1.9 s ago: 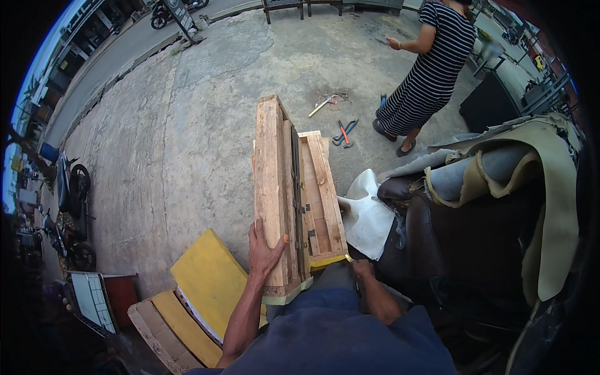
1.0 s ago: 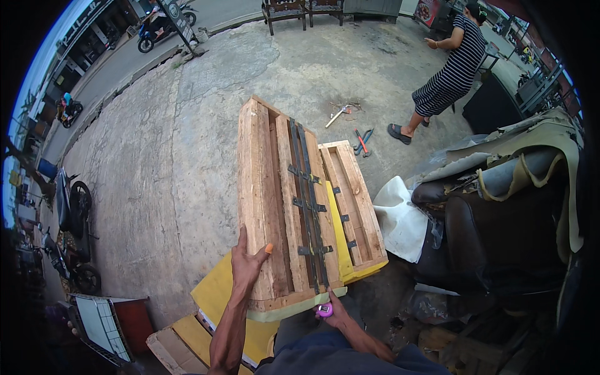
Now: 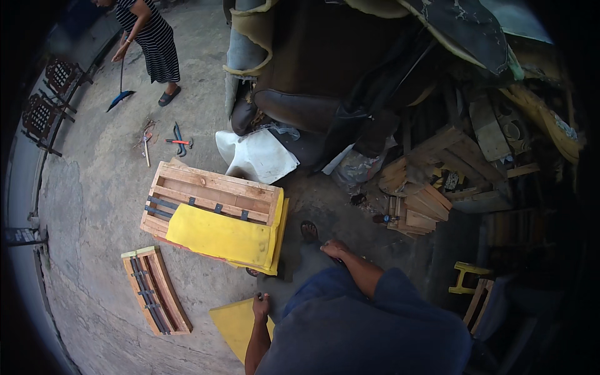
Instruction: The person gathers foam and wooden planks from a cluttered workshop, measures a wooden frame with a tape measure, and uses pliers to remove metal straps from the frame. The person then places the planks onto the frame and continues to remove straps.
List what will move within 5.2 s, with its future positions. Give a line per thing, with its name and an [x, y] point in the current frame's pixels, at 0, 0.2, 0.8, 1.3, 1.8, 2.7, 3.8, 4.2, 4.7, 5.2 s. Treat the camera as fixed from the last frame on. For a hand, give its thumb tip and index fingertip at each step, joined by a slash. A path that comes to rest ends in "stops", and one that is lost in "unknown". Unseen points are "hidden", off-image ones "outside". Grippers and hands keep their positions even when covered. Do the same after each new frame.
pink and blue tape measure: hidden hidden hidden hidden hidden [420, 266] [409, 281] [406, 282] hidden hidden
narrow tan wooden plank: hidden hidden hidden hidden hidden [444, 234] [409, 266] [408, 268] [406, 273] [421, 266]
left hand: [264, 292]/[256, 289] [262, 288]/[259, 288] [301, 217]/[300, 219] [341, 236]/[337, 239] [389, 218]/[380, 219] [438, 226]/[432, 229] [416, 213]/[417, 196] [413, 230]/[417, 219] [428, 212]/[429, 207] [428, 224]/[421, 221]
right hand: [323, 248]/[328, 249] [326, 248]/[327, 248] [350, 274]/[347, 276] [359, 288]/[358, 288] [408, 254]/[405, 253] [425, 260]/[415, 258] [409, 270]/[403, 270] [407, 272]/[401, 273] [405, 277]/[399, 278] [416, 269]/[411, 268]

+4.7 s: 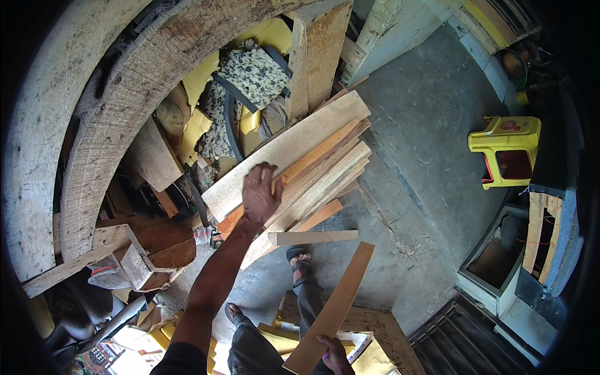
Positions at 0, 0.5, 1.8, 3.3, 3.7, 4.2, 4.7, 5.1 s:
narrow tan wooden plank: [334, 307] [347, 292] [355, 305] outside outside outside outside outside
pale wooden plank: [286, 153] [311, 189] [332, 306] outside outside outside outside outside
pair of pinkish wooden planks: hidden hidden [284, 165] hidden hidden outside outside outside
left hand: [275, 180]/[266, 169] [281, 227]/[265, 231] [229, 204]/[224, 198] unknown
right hand: [319, 338]/[318, 331] [314, 338]/[317, 326] [347, 333]/[347, 328] outside outside outside outside outside

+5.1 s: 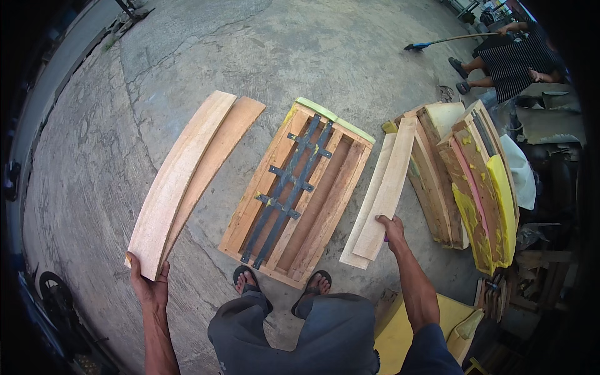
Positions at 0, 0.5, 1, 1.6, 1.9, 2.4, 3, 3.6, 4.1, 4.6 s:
pink and blue tape measure: [386, 238] [340, 245] [291, 249] [314, 261] [329, 303] outside outside outside outside outside
narrow tan wooden plank: [389, 187] [374, 200] [377, 211] stops
pale wooden plank: [367, 202] [363, 205] [362, 221] stops
pair of pinkish wooden planks: [187, 178] [211, 163] [219, 174] stops
left hand: [127, 255]/[142, 249] [173, 218]/[182, 211] [277, 245]/[278, 240] [225, 187]/[226, 188] [291, 202]/[289, 202] [336, 308]/[334, 303] [337, 300]/[345, 291] [344, 250]/[346, 240] [345, 256]/[346, 247] [311, 230]/[311, 218]
right hand: [377, 216]/[377, 214] [377, 231]/[388, 233] [285, 245]/[300, 222] [309, 263]/[313, 260] [327, 304]/[328, 304] outside outside outside outside outside

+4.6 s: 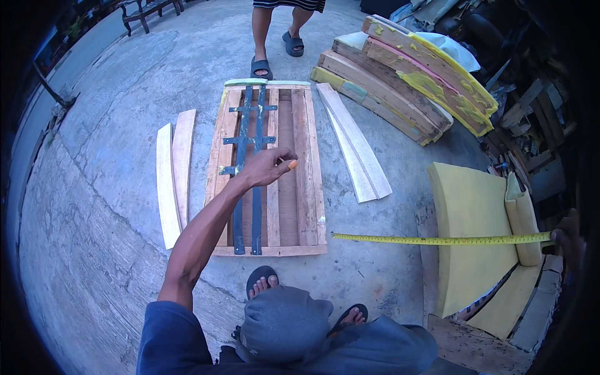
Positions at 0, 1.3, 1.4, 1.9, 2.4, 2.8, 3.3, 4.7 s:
pink and blue tape measure: [557, 236] [381, 229] [380, 230] [345, 235] [330, 235] [349, 230] [357, 244] [367, 245]
left hand: [298, 163]/[293, 159] [197, 233]/[195, 233] [195, 233]/[196, 235] [198, 232]/[198, 231] [201, 231]/[199, 230] [192, 235]/[201, 238] [197, 234]/[204, 235] [215, 217]/[215, 214]
right hand: [557, 235]/[560, 230] [374, 233]/[377, 233] [374, 234]/[376, 234] [338, 240]/[341, 241] [323, 238]/[328, 239] [346, 221]/[343, 229] [355, 231]/[355, 235] [314, 237]/[313, 240]

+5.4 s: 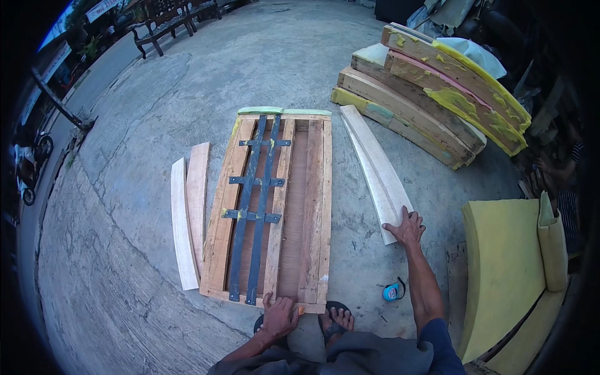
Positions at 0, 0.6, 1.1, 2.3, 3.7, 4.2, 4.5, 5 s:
wooden frame with black straps: [272, 208] [273, 206] [282, 209] [274, 197] [278, 142] [278, 142] [278, 142] [274, 137]
narrow tan wooden plank: [380, 167] [375, 168] [253, 167] [146, 202] stops
pale wooden plank: [373, 183] [369, 175] [239, 175] [181, 114] stops
left hand: [300, 311]/[296, 299] [302, 308]/[299, 299] [267, 301]/[265, 293] [197, 262]/[198, 265] [224, 323]/[231, 320] [183, 215]/[202, 240] [268, 188]/[270, 189] [297, 173]/[294, 173]
right hand: [384, 230]/[409, 204] [376, 230]/[403, 208] [261, 265]/[278, 218] [318, 269]/[313, 275] [370, 265]/[375, 251] [332, 236]/[330, 225] [331, 221]/[330, 209] [329, 233]/[341, 224]

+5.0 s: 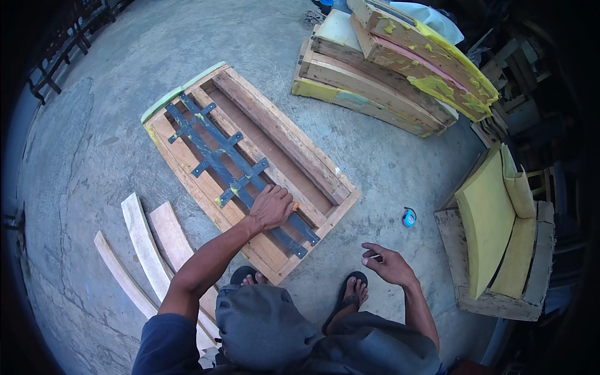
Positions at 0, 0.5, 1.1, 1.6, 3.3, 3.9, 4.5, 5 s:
wooden frame with black straps: [248, 169] [241, 165] [214, 174] [218, 170] [211, 170] [202, 173] [198, 173] [206, 172]
yellow-handled pliers: hidden hidden hidden hidden hidden [331, 179] [310, 178] [317, 174]
left hand: [295, 205]/[288, 202] [289, 193]/[275, 205] [248, 194]/[246, 193] [249, 193]/[246, 193] [276, 194]/[272, 194] [280, 191]/[275, 194] [281, 193]/[277, 195] [276, 199]/[275, 190]
right hand: [364, 261]/[365, 244] [340, 208]/[317, 210] [331, 207]/[317, 212] [346, 202]/[336, 205] [443, 4]/outside [351, 181]/[336, 169] [312, 195]/[305, 184] [318, 175]/[317, 171]

